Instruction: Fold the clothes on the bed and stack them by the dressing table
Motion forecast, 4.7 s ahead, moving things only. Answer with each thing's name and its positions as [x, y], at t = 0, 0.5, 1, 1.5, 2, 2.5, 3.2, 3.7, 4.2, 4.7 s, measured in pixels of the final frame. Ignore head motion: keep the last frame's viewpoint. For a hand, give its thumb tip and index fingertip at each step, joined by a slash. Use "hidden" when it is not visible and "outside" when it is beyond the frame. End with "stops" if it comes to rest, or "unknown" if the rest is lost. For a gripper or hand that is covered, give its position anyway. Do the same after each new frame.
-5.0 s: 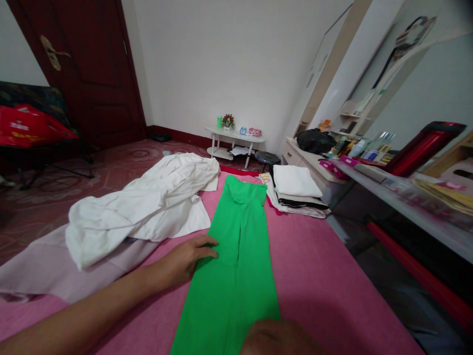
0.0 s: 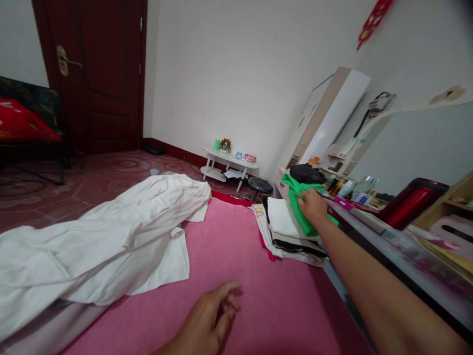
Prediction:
green buttoned shirt: [303, 204] [297, 208] [292, 216] [287, 223] [291, 225] [290, 225] [298, 243] stops
white T-shirt with blue print: [92, 254] [92, 254] [92, 254] [92, 254] [92, 254] [92, 254] [92, 254] [111, 252] [132, 342] [205, 302]
left hand: [234, 312]/[240, 291] [232, 312]/[240, 287] [234, 316]/[244, 308] [232, 319]/[243, 316] [229, 322]/[242, 325] [227, 325]/[242, 325] [152, 331]/[180, 303] [78, 241]/[82, 245] outside outside

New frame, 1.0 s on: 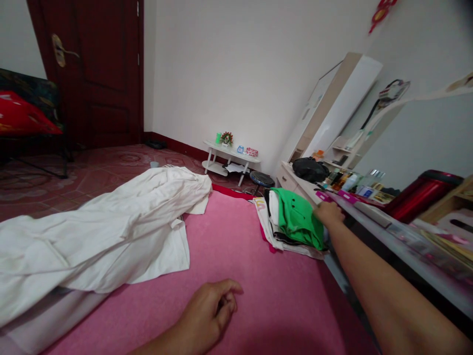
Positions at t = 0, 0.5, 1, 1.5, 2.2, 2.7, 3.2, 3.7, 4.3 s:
green buttoned shirt: [293, 208] [288, 216] [292, 218] [291, 217] [300, 229] stops
white T-shirt with blue print: [92, 245] [92, 245] [92, 245] [92, 245] [92, 245] [108, 241] [125, 330] [203, 292] [202, 341]
left hand: [233, 305]/[243, 297] [231, 308]/[242, 305] [228, 311]/[241, 313] [226, 313]/[241, 314] [149, 319]/[178, 292] [74, 230]/[79, 234] outside outside [156, 283]/[159, 277]

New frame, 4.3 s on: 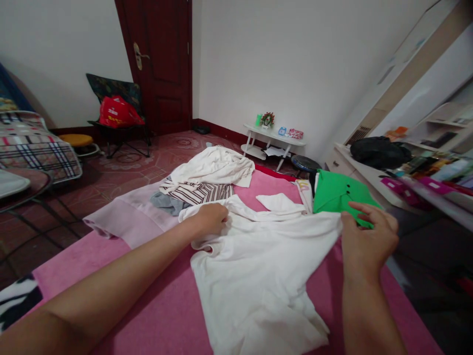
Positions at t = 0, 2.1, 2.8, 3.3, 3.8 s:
white T-shirt with blue print: [259, 261] [260, 235] [258, 244] [262, 253] [267, 266]
left hand: [223, 224]/[224, 222] [225, 154]/[223, 132] [203, 243]/[214, 251] unknown
right hand: [346, 212]/[348, 202] [355, 212]/[358, 204] [322, 274]/[316, 253] unknown

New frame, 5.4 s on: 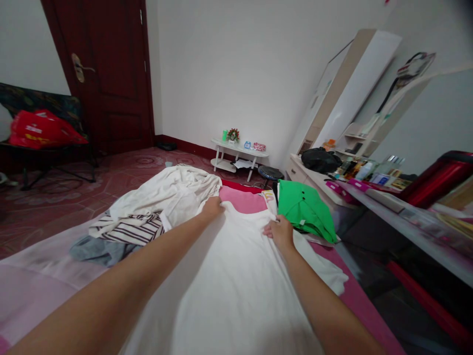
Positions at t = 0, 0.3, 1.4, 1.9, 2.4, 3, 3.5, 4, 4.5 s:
white T-shirt with blue print: [236, 281] [237, 271] [224, 295] [232, 286] [238, 280] [242, 267] [230, 265] [230, 265] hidden
left hand: [222, 207]/[220, 203] [224, 195]/[228, 188] outside unknown

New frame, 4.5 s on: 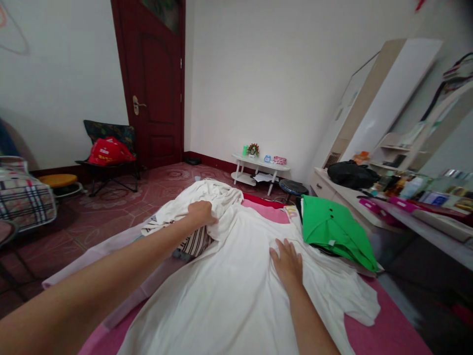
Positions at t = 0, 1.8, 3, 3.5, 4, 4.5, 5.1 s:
white T-shirt with blue print: hidden [276, 276] [259, 279] [264, 281] [273, 272] stops
right hand: [274, 250]/[278, 241] [269, 252]/[273, 236] [260, 257]/[263, 237] [275, 238]/[276, 224] [289, 243]/[289, 237] [288, 244]/[287, 238] [287, 245]/[286, 240]

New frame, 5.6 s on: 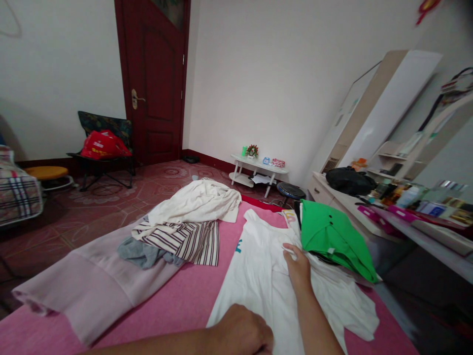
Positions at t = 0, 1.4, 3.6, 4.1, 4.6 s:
white T-shirt with blue print: [269, 281] [269, 282] [276, 311] [276, 299] [277, 293]
left hand: outside/[261, 354] outside [244, 266]/[250, 256] [254, 239]/[250, 236] [251, 238]/[249, 237]

